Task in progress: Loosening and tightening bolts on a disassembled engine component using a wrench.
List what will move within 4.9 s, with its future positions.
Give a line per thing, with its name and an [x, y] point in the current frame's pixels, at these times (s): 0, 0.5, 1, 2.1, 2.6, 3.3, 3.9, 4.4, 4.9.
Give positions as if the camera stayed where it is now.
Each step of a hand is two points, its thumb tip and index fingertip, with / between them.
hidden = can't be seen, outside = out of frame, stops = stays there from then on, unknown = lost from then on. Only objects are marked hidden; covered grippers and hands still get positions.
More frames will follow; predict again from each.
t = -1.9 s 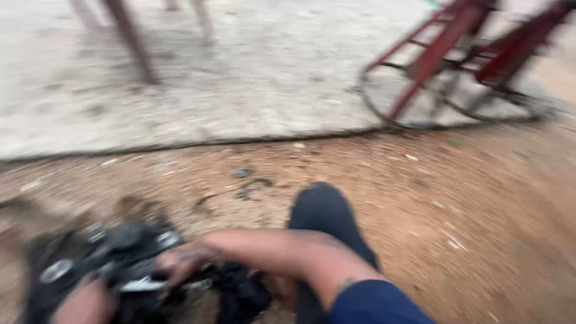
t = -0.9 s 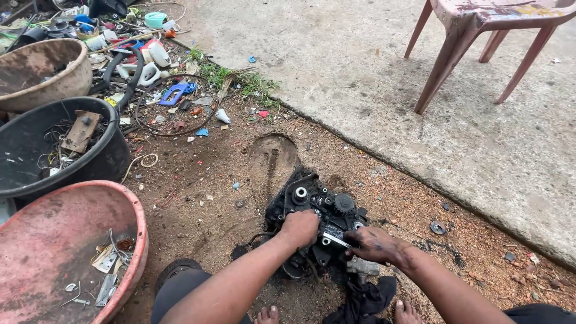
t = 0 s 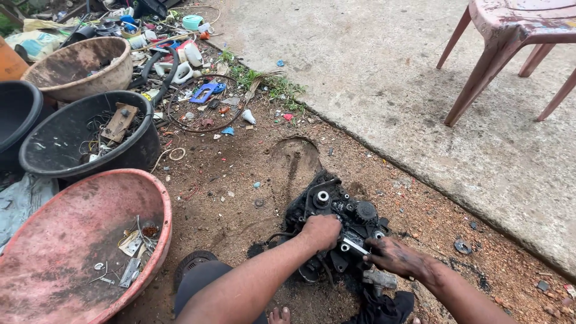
silver ring wrench: [361, 250] [358, 273] [362, 264] [362, 260] [351, 273] [344, 275] [350, 271] [367, 249] [352, 222]
left hand: [331, 243]/[331, 233] [333, 236]/[334, 232] [333, 238]/[333, 232] [335, 242]/[332, 232] [333, 238]/[334, 233] [333, 233]/[334, 233] [334, 233]/[334, 231] [331, 239]/[332, 233] [350, 200]/[353, 202]
right hand: [363, 258]/[364, 243] [354, 273]/[356, 253] [358, 272]/[356, 249] [360, 267]/[362, 246] [349, 278]/[353, 257] [340, 284]/[347, 260] [350, 279]/[353, 255] [370, 257]/[371, 246] [349, 236]/[352, 222]

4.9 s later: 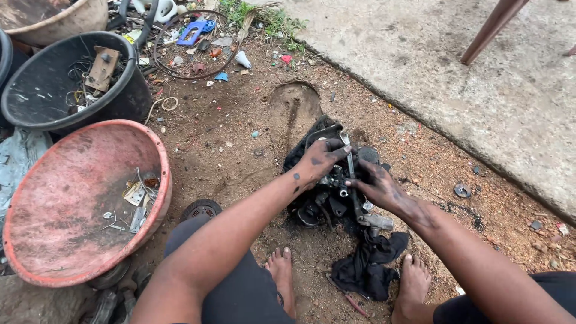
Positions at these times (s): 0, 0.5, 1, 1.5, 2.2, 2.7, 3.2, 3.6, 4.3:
silver ring wrench: [352, 171] [266, 146] [289, 178] [291, 193] [322, 200] [343, 192] [343, 193] [344, 183] [343, 178]
left hand: [350, 148]/[353, 150] [302, 144]/[298, 146] [310, 170]/[302, 167] [316, 177]/[305, 185] [320, 171]/[324, 181] [319, 164]/[316, 164] [310, 169]/[307, 167] [309, 169]/[308, 165] [305, 173]/[303, 170]
right hand: [348, 185]/[352, 170] [408, 199]/[391, 173] [420, 199]/[402, 177] [421, 202]/[408, 185] [360, 224]/[360, 202] [351, 210]/[341, 193] [357, 206]/[347, 194] [363, 199]/[353, 188] [361, 176]/[371, 183]

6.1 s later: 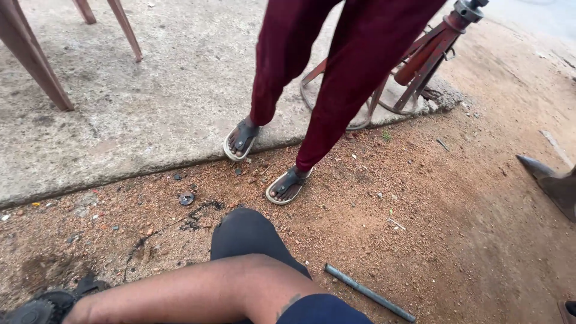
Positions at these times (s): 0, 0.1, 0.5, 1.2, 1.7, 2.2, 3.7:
right hand: [161, 304]/[165, 297] [153, 305]/[160, 297] [135, 303]/[150, 293] outside outside outside outside

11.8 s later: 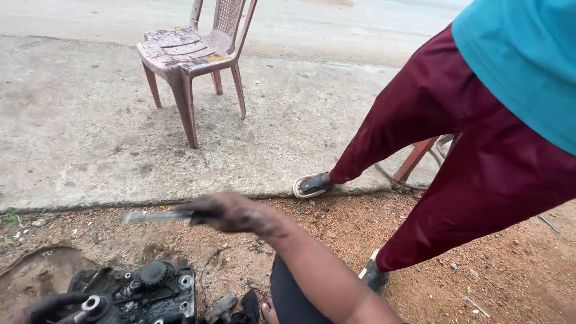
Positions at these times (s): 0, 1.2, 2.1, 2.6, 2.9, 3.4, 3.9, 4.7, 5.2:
silver ring wrench: [167, 216] [166, 300] outside outside [138, 322] [144, 313] outside [146, 318] outside
left hand: [56, 323]/[57, 304] outside/[105, 317] outside/[90, 323] [91, 319]/[93, 318] [94, 323]/[97, 321] outside [103, 319]/[107, 317] outside outside
right hand: [191, 223]/[172, 215] [180, 296]/[184, 288] outside/[126, 321] outside outside/[127, 319] [153, 309]/[146, 304] outside [158, 323]/[158, 301] outside/[157, 323]

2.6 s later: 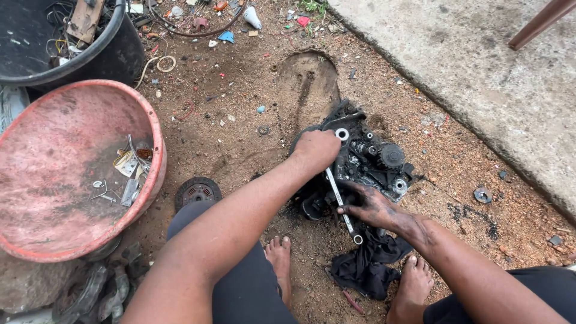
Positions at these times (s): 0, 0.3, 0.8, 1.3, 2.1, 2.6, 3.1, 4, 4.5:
silver ring wrench: [338, 196] [350, 182] [359, 181] [355, 200] [353, 182] [345, 192] [350, 188] [343, 190] [350, 185]
left hand: [327, 150]/[326, 149] [325, 154]/[326, 153] [322, 159]/[322, 152] [331, 156]/[332, 156] [322, 161]/[320, 152] [321, 162]/[321, 154] [324, 162]/[323, 154] [318, 157]/[319, 151] [317, 165]/[315, 156]
right hand: [339, 214]/[337, 182] [360, 201]/[346, 172] [369, 186]/[364, 175] [350, 215]/[352, 195] [359, 195]/[364, 175] [349, 205]/[350, 188] [356, 204]/[349, 184] [344, 207]/[352, 183] [356, 201]/[353, 186]

